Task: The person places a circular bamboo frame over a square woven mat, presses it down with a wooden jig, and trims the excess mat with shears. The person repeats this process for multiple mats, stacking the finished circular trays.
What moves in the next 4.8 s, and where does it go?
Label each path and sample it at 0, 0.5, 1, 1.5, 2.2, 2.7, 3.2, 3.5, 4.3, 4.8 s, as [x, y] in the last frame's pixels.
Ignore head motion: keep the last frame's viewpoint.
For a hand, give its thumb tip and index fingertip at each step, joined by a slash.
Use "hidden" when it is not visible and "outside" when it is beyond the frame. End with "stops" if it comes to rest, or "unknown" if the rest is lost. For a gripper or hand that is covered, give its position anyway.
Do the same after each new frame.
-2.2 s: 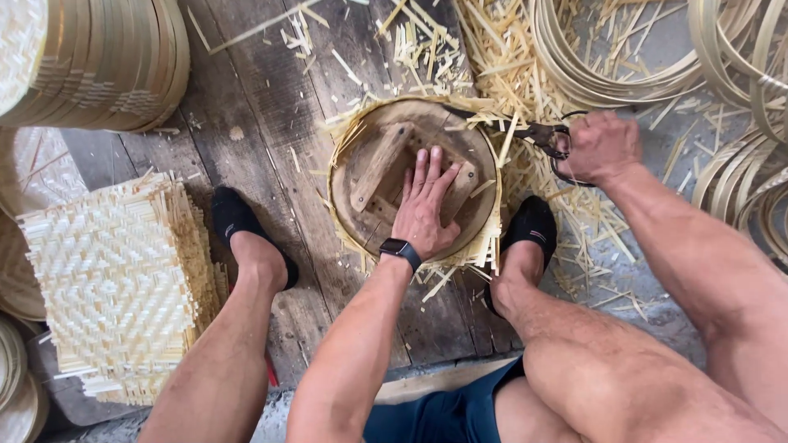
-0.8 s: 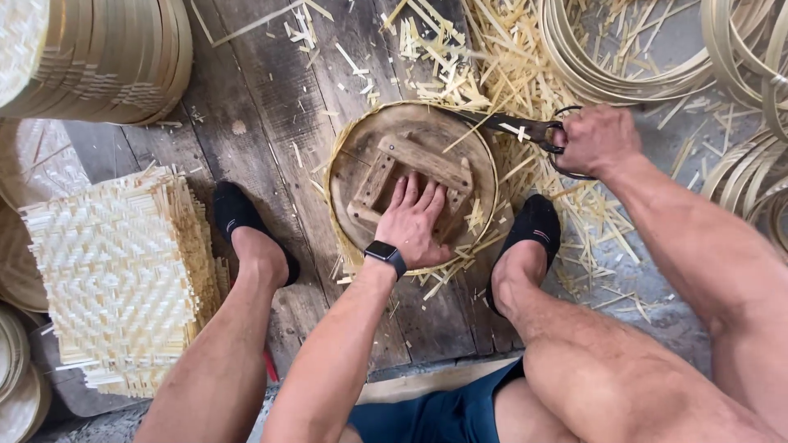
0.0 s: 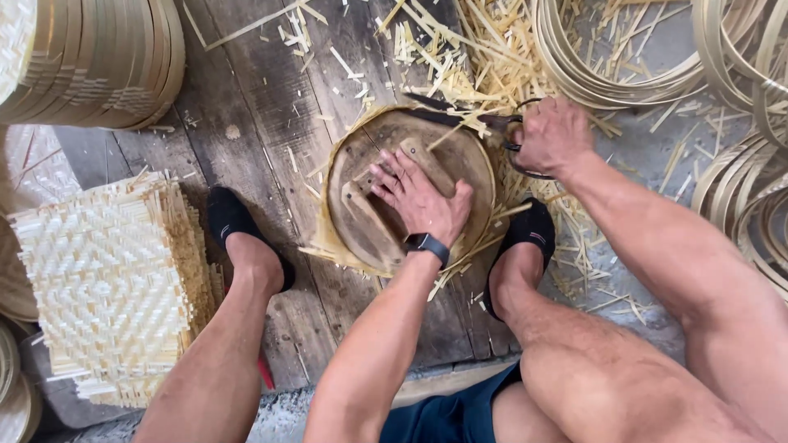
black metal shears: [490, 122] [479, 121] [473, 121] [485, 128] [508, 138] [505, 139] [499, 140] [506, 139] [494, 138] [533, 103]
round wooden jig: [411, 190] [405, 189] [407, 193] [407, 198] [408, 198] [414, 203] [414, 201] [416, 203] [410, 214] [416, 212]
round woven bamboo tray: [410, 191] [404, 190] [406, 194] [407, 198] [408, 200] [414, 205] [414, 202] [416, 204] [410, 216] [416, 213]
left hand: [460, 187]/[390, 152] [454, 209]/[405, 150] [445, 234]/[424, 164] [428, 249]/[444, 193] [454, 233]/[418, 176] [442, 252]/[436, 186] [428, 263]/[444, 199] [431, 262]/[446, 198] [406, 265]/[430, 239] [415, 253]/[435, 243]
right hand: [522, 146]/[547, 119] [507, 144]/[541, 122] [507, 141]/[536, 115] [523, 139]/[550, 118] [536, 145]/[562, 139] [536, 144]/[558, 139] [525, 169]/[545, 141] [530, 154]/[560, 149] [522, 148]/[550, 135] [549, 136]/[574, 139]

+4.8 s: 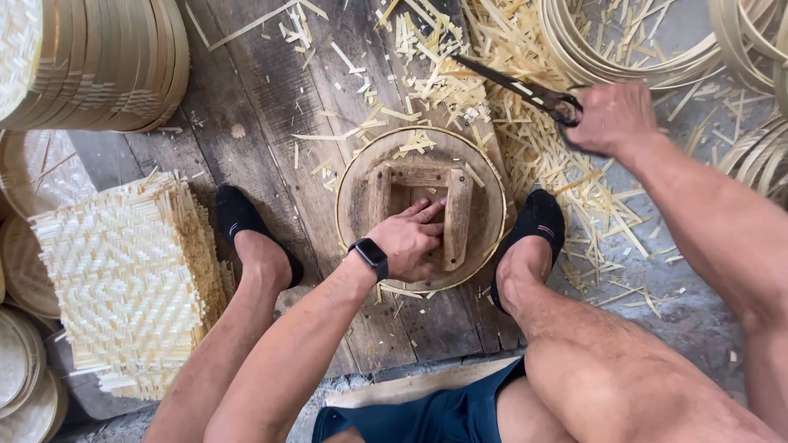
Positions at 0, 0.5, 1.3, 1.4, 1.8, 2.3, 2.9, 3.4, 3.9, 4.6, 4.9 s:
black metal shears: [542, 97] [559, 123] stops
round wooden jig: [421, 209] [425, 216] [419, 210] [419, 211] [427, 197] [412, 154] [444, 153] [465, 182] [391, 159] stops
round woven bamboo tray: [421, 210] [423, 219] [419, 211] [420, 211] [430, 196] [413, 151] [422, 131] [277, 132] [391, 144] outside outside
left hand: [421, 251]/[441, 241] [456, 133]/[447, 126] [355, 175]/[346, 185] [351, 180]/[341, 188] [360, 229]/[358, 230] [386, 236]/[374, 237] [393, 230]/[364, 187] [152, 175]/[196, 168] [340, 136]/[314, 130] [55, 86]/[88, 63] [19, 86]/[24, 66]
right hand: [558, 131]/[583, 134] [494, 197]/[503, 193] [490, 212]/[501, 203] [490, 211]/[501, 203] [500, 201]/[507, 194] [493, 186]/[501, 182] [468, 128]/[441, 106] [544, 174]/[495, 144] [507, 203]/[507, 207] stops

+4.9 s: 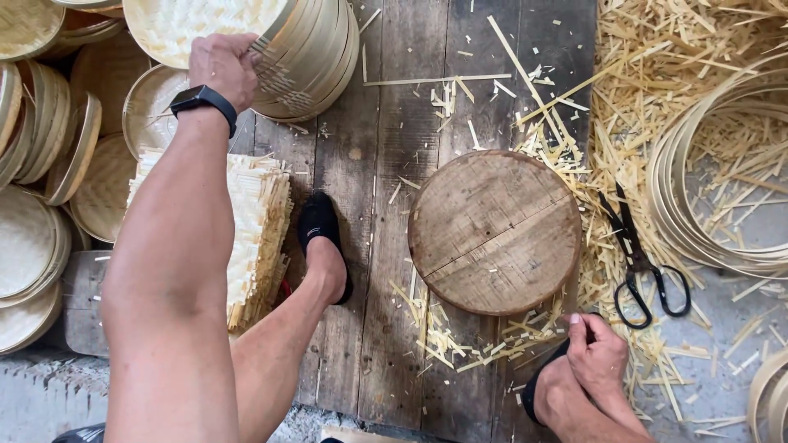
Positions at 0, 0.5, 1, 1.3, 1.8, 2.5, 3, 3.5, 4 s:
woven bamboo mat: [215, 234] [215, 234] [210, 239] [212, 239] [180, 216] [5, 215] [514, 235] [498, 230] [544, 243]
left hand: [242, 50]/[255, 38] [282, 220]/[219, 182] [252, 256]/[248, 254] [280, 275]/[252, 267] [183, 247]/[188, 250] [67, 258]/[73, 255] [469, 321]/[476, 296] [417, 237]/[405, 230] [490, 301]/[490, 297]
right hand: [574, 316]/[571, 316] [576, 312]/[573, 312] [579, 310]/[575, 311] [582, 311]/[578, 312] [585, 308]/[580, 310] [592, 305]/[586, 306] [595, 260]/[588, 253] [517, 265]/[555, 229] [493, 281]/[498, 244]

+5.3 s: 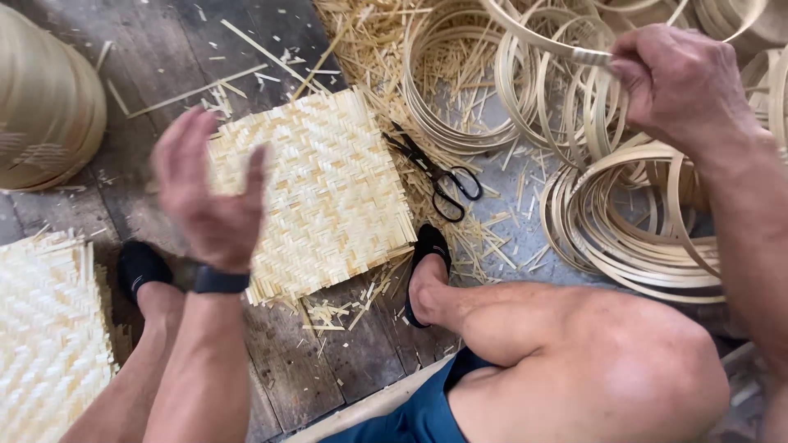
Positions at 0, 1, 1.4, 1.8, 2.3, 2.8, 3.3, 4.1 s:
circular bamboo hoop: [616, 10] [432, 361] [258, 194] [310, 219] [289, 169] [286, 183] [327, 227] [296, 195]
left hand: [259, 153]/[197, 119] [256, 266]/[313, 315] [136, 268]/[188, 261] [157, 240]/[187, 255] [189, 258]/[236, 264] [174, 276]/[222, 296] [186, 263]/[207, 291] [187, 253]/[210, 274]
right hand: [624, 59]/[635, 65] [318, 299]/[349, 278] [390, 94]/[382, 108] [401, 112]/[419, 157] [424, 108]/[395, 139] [431, 113]/[410, 151] [386, 113]/[420, 145] [404, 126]/[389, 160]

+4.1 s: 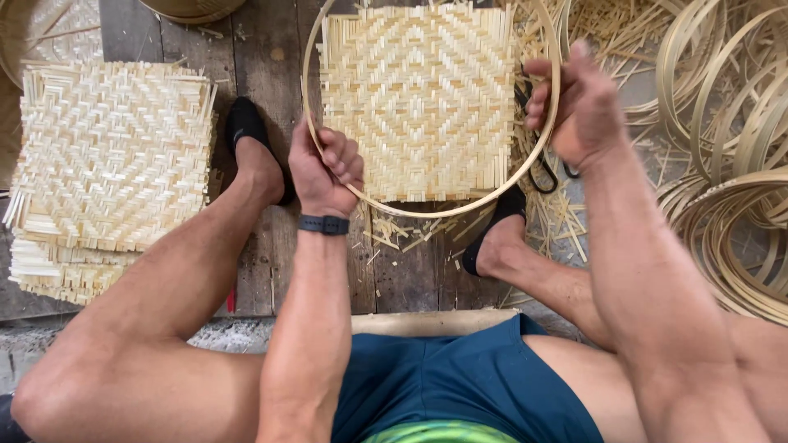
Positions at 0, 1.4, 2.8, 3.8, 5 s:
woven bamboo mat: [417, 103] [417, 103] [431, 72] [436, 81] [434, 99]
circular bamboo hoop: [431, 86] [424, 111] [431, 116] [426, 119] [412, 129]
left hand: [308, 115]/[326, 139] [342, 121]/[335, 113] [428, 42]/[429, 32] [385, 31]/[376, 47] [306, 110]/[326, 123]
right hand: [566, 44]/[532, 79] [498, 88]/[505, 88] [406, 144]/[408, 118] [480, 54]/[474, 89] [487, 101]/[470, 116]

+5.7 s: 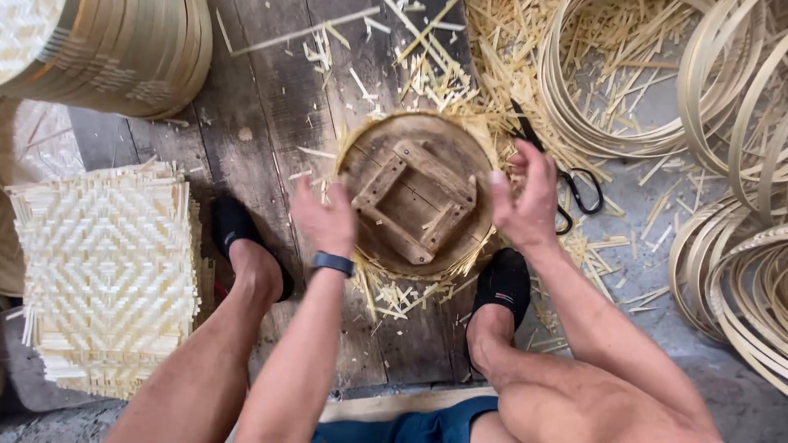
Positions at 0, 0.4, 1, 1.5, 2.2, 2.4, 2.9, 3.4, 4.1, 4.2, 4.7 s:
black metal shears: [552, 167] [552, 167] [557, 194] [524, 185] [525, 160] [494, 149] [521, 181] [507, 159] [523, 164] [530, 167] [522, 167]
round wooden jig: [415, 193] [424, 198] [423, 205] [410, 195] [414, 198] [419, 198] [423, 203] [421, 202] [416, 207] stops
left hand: [337, 177]/[334, 184] [391, 228]/[346, 191] [408, 207]/[394, 152] [454, 227]/[439, 163] [443, 240]/[442, 171] [439, 241]/[452, 177] [484, 192]/[414, 178] [479, 198]/[410, 177] [461, 236]/[419, 182] [458, 248]/[429, 184] [433, 271]/[438, 203]
right hand: [503, 161]/[496, 152] [431, 204]/[425, 157] [558, 230]/[586, 205] [529, 208]/[563, 199] [544, 176]/[560, 170] [524, 177]/[547, 155] [529, 204]/[557, 186] [521, 179]/[553, 167] [543, 180]/[563, 177] [546, 178]/[568, 179] [539, 178]/[560, 175]

